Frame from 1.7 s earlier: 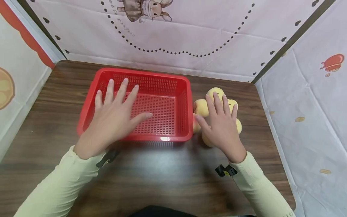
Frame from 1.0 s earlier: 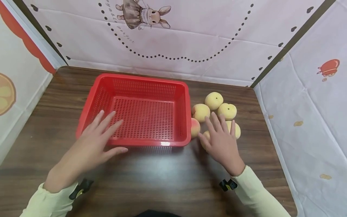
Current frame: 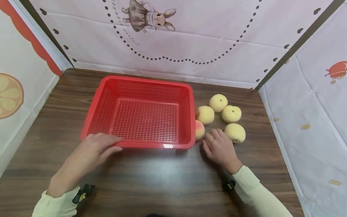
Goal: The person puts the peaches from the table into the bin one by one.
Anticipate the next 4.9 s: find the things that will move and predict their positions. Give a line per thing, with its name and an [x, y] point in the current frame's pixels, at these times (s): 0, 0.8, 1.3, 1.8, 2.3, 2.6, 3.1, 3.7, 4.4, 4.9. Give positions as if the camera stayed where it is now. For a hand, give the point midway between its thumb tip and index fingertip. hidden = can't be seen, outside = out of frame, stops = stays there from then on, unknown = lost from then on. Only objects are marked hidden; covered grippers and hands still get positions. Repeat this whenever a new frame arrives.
yellow peach with pink blush: hidden [212, 141] [216, 140] [217, 136] [216, 134] [215, 132] [210, 127] [203, 119] [192, 111] [179, 105]
right hand: [199, 140] [199, 138] [202, 135] [204, 131] [203, 129] [202, 126] [197, 123] [188, 113] [179, 105] [167, 102]

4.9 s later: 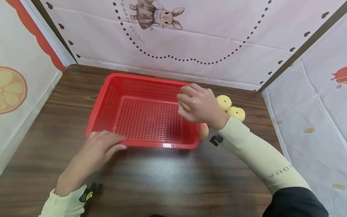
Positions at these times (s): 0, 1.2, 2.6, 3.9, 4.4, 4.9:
yellow peach with pink blush: [188, 104] [152, 98] [123, 89] [116, 79] [114, 77] [112, 76]
right hand: [173, 101] [137, 96] [112, 89] [107, 79] [104, 76] [103, 75]

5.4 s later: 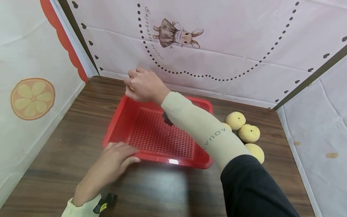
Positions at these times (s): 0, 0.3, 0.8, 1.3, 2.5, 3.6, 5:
yellow peach with pink blush: [133, 88] [133, 88] [132, 89] [131, 92] [134, 98] hidden hidden
right hand: [125, 87] [124, 87] [123, 88] [123, 92] [123, 97] [125, 103] [127, 110]

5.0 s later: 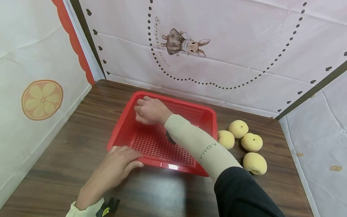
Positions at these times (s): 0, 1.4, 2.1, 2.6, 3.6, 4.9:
right hand: [133, 114] [134, 119] [135, 120] [135, 121] [134, 122] [131, 120]

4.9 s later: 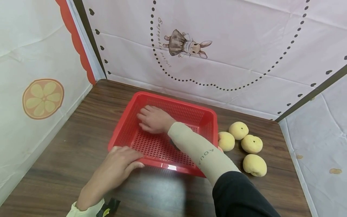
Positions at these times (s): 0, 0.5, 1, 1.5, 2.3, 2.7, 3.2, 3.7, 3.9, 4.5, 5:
right hand: [132, 121] [132, 119] [132, 116] [130, 114] [132, 120] [135, 124] [140, 128] [149, 129] [154, 130] [165, 133] [180, 135]

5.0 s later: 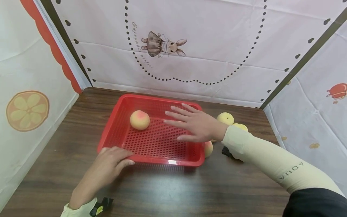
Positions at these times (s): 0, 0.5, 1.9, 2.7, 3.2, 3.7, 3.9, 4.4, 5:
right hand: [164, 130] [182, 131] [228, 129] [223, 144] [222, 146] [221, 148] stops

